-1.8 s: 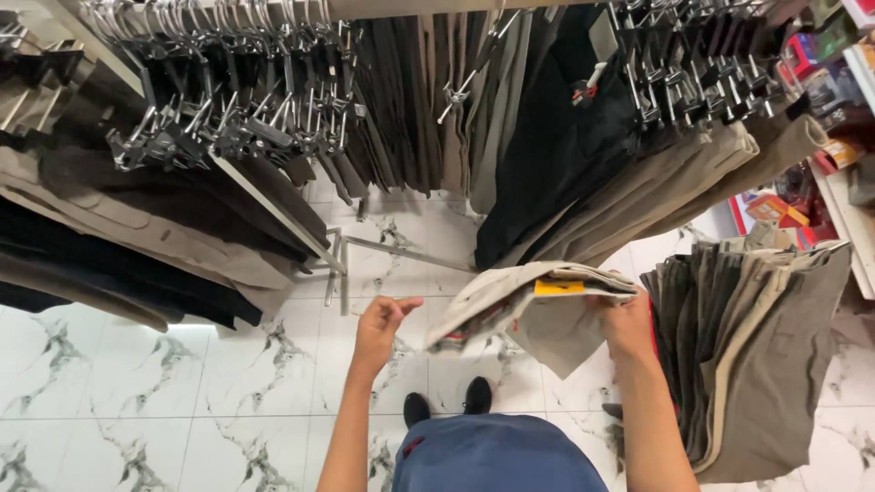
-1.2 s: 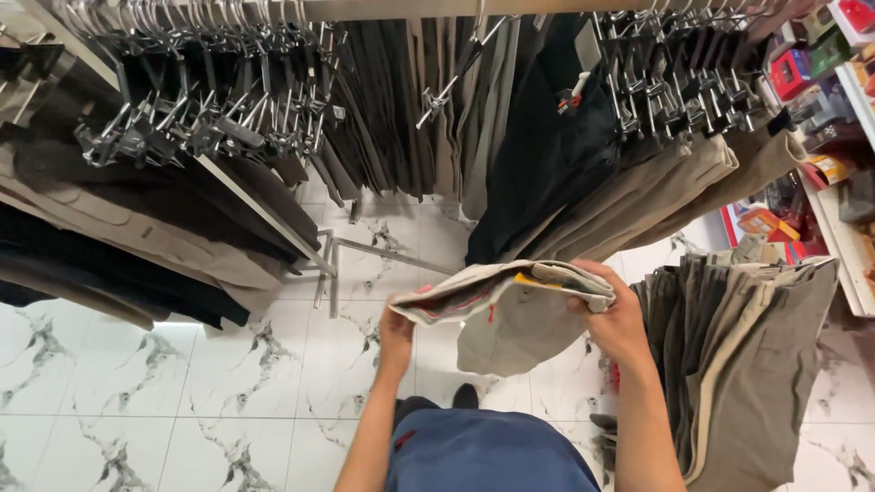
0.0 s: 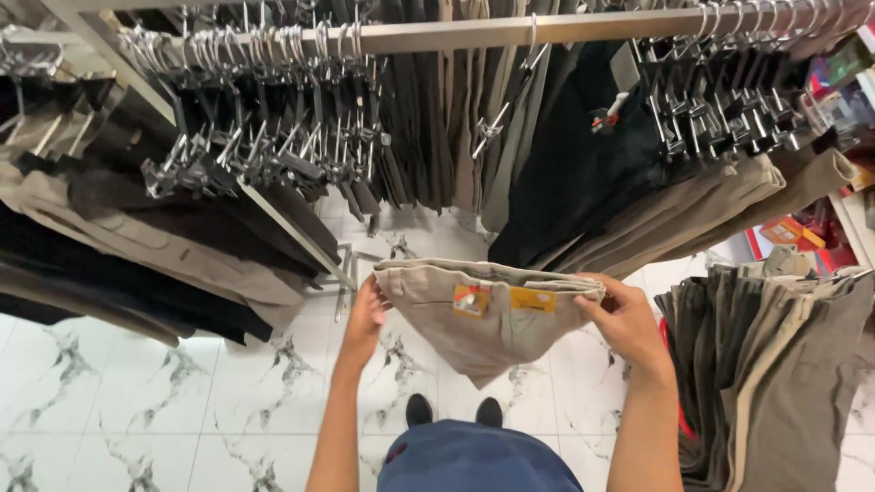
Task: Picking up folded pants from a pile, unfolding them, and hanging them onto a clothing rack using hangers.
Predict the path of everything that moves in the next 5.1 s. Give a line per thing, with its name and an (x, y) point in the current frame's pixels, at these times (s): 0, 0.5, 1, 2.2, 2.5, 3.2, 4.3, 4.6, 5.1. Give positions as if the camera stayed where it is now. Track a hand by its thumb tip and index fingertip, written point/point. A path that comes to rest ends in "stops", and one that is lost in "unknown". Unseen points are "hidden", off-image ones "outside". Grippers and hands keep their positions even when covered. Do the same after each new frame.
light beige pants: (485, 312) (488, 318) (495, 330) (495, 327) (496, 338) (510, 349) (507, 330) (514, 335) (538, 328)
left hand: (387, 299)/(380, 269) (400, 302)/(400, 296) (451, 315)/(447, 306) (479, 351)/(476, 335) (456, 357)/(453, 343) (427, 349)/(429, 347) (413, 351)/(409, 338) (424, 357)/(420, 347) (413, 365)/(410, 357)
right hand: (572, 298)/(569, 274) (582, 304)/(580, 285) (587, 297)/(612, 266) (511, 331)/(502, 317) (535, 309)/(530, 301) (611, 315)/(614, 306) (641, 291)/(628, 285) (656, 292)/(648, 287) (737, 299)/(719, 278)

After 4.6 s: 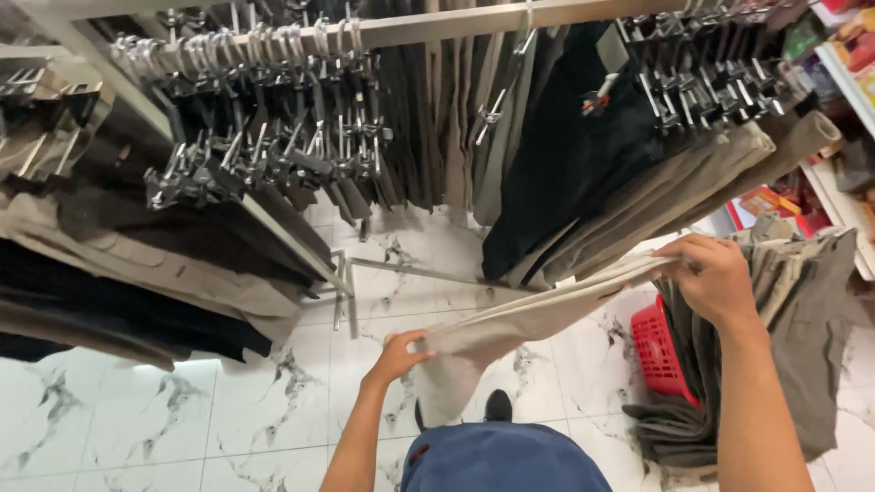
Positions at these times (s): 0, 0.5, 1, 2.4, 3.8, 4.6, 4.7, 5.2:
light beige pants: (526, 318) (549, 310) (519, 289) (544, 330) (592, 314) (563, 342) (547, 331) (560, 283)
left hand: (436, 350)/(431, 342) (425, 361)/(420, 353) (422, 311)/(425, 312) (414, 330)/(411, 334) (274, 350)/(277, 351) (550, 359)/(532, 309) (535, 335)/(524, 308) (438, 349)/(442, 339)
right hand: (663, 261)/(655, 257) (740, 260)/(722, 242) (657, 270)/(639, 263) (671, 292)/(672, 274) (823, 269)/(840, 248) (559, 292)/(556, 285) (557, 295)/(553, 286) (671, 261)/(673, 248)

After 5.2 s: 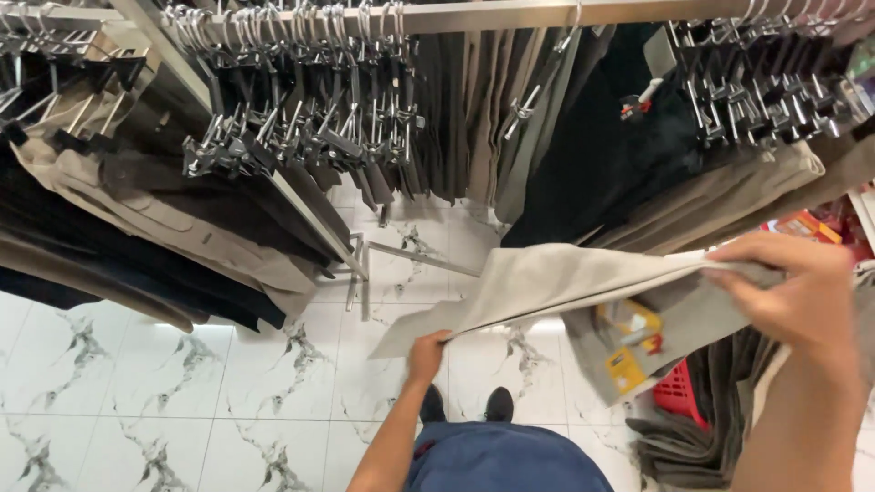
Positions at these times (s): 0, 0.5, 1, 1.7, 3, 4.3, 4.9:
light beige pants: (581, 287) (639, 295) (639, 332) (599, 311) (585, 293) (575, 284) (522, 282)
left hand: (448, 339)/(453, 330) (395, 340)/(402, 329) (358, 332)/(367, 331) (282, 320)/(286, 315) (254, 306)/(260, 298) (538, 287)/(542, 277) (458, 258)/(444, 251)

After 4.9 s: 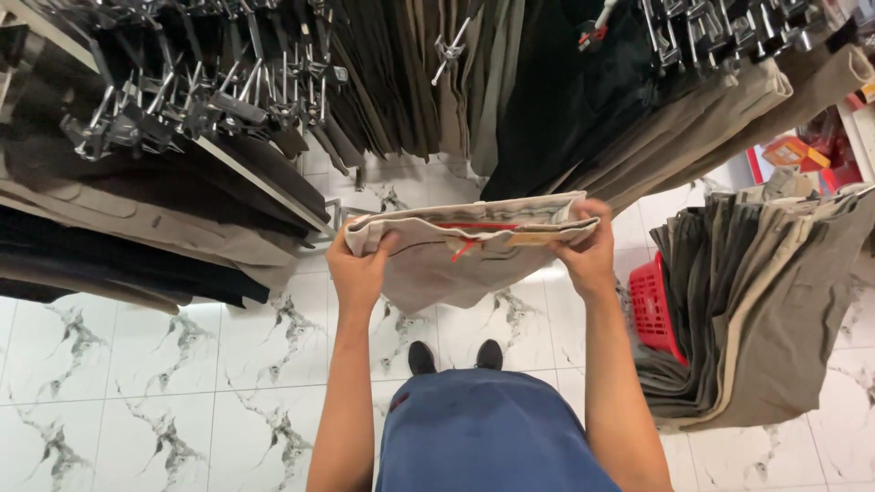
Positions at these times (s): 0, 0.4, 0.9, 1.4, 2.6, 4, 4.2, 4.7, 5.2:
light beige pants: (468, 253) (477, 247) (484, 254) (454, 265) (398, 229) (443, 177) (447, 177) (427, 171) (406, 191)
black and metal clip hanger: (465, 23) (465, 23) (465, 23) (465, 23) (465, 23) (465, 23) (465, 23) (465, 23) (486, 9)
left hand: (397, 234)/(380, 228) (406, 247)/(391, 231) (389, 250)/(387, 235) (364, 254)/(364, 240) (315, 210)/(314, 202) (355, 184)/(359, 175) (362, 183)/(367, 176) (378, 176)/(379, 171) (361, 200)/(365, 194)
right hand: (537, 244)/(580, 206) (560, 230)/(566, 213) (567, 239)/(571, 223) (535, 260)/(538, 234) (492, 216)/(488, 212) (513, 160)/(515, 151) (517, 161)/(517, 148) (524, 55)/(534, 35) outside/(487, 4)

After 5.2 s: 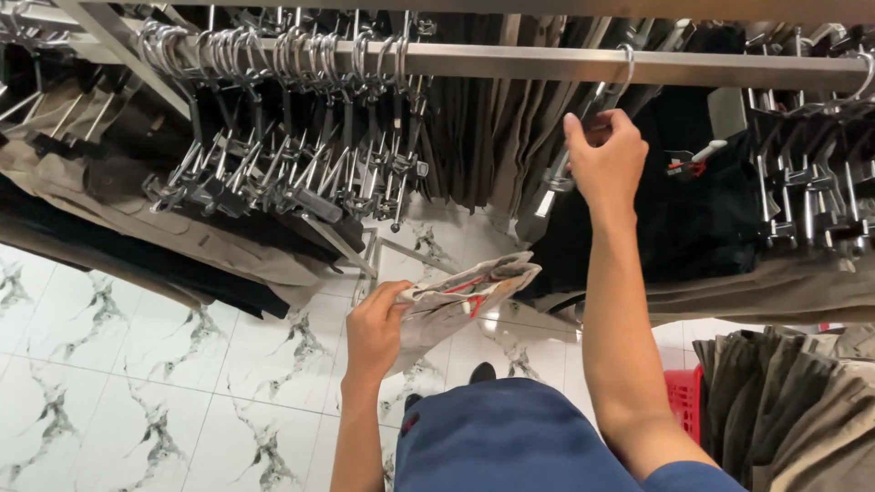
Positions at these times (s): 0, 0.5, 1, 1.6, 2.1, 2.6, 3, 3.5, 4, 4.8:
light beige pants: (458, 298) (462, 320) (465, 325) (453, 346) (430, 368) (445, 382) (505, 395) (549, 406) (553, 411) (523, 420)
black and metal clip hanger: (584, 137) (601, 131) (546, 251) (514, 335) (480, 368) (497, 369) (547, 375) (578, 418) (591, 420) (561, 414)
left hand: (410, 299)/(414, 291) (398, 311)/(415, 295) (414, 309)/(417, 299) (426, 340)/(426, 309) (415, 389)/(403, 349) (444, 400)/(425, 363) (495, 411)/(479, 376) (535, 427)/(522, 395) (533, 432)/(514, 396) (521, 449)/(500, 414)
right hand: (563, 119)/(584, 128) (601, 135)/(601, 146) (558, 262)/(556, 254) (516, 347)/(519, 338) (475, 372)/(486, 375) (531, 376)/(529, 364) (594, 394)/(592, 370) (632, 369)/(630, 357) (632, 370)/(625, 367) (565, 340)/(564, 340)

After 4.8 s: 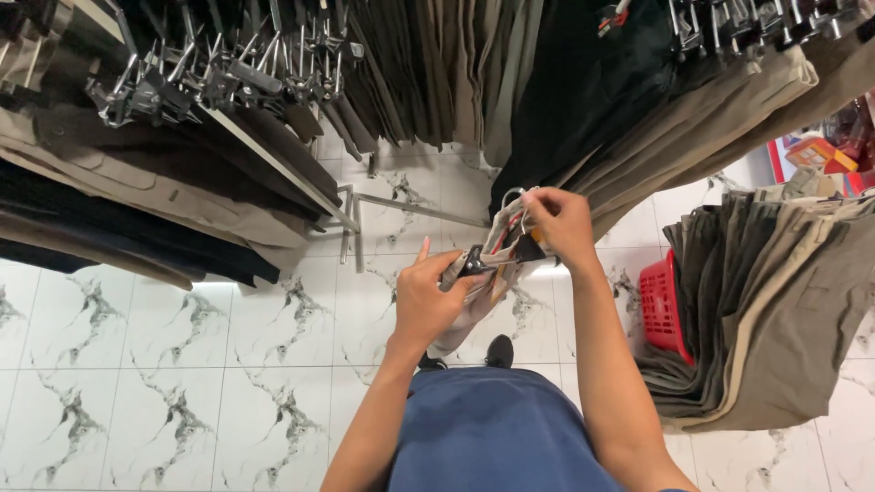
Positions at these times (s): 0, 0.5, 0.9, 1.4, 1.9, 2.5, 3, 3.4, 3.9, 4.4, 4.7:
light beige pants: (492, 267) (492, 256) (487, 244) (482, 242) (488, 247) (516, 257) (490, 246) (504, 240) (508, 240) (526, 239) (553, 236)
black and metal clip hanger: (524, 251) (514, 252) (514, 239) (512, 238) (527, 244) (538, 255) (517, 216) (530, 208) (536, 205) (557, 203) (588, 207)
left hand: (490, 280)/(467, 256) (475, 268)/(457, 253) (474, 260)/(455, 242) (465, 254)/(448, 236) (473, 257)/(456, 241) (494, 297)/(479, 264) (434, 245)/(414, 224) (419, 221)/(417, 218) (416, 191)/(421, 212) (438, 183)/(441, 213) (502, 230)/(467, 214)
right hand: (522, 196)/(521, 198) (553, 198)/(552, 189) (559, 249)/(550, 234) (563, 244)/(566, 224) (559, 271)/(569, 250) (588, 260)/(572, 227) (581, 226)/(595, 213) (597, 220)/(616, 210) (602, 224)/(625, 216) (619, 222)/(643, 214) (648, 227)/(671, 219)

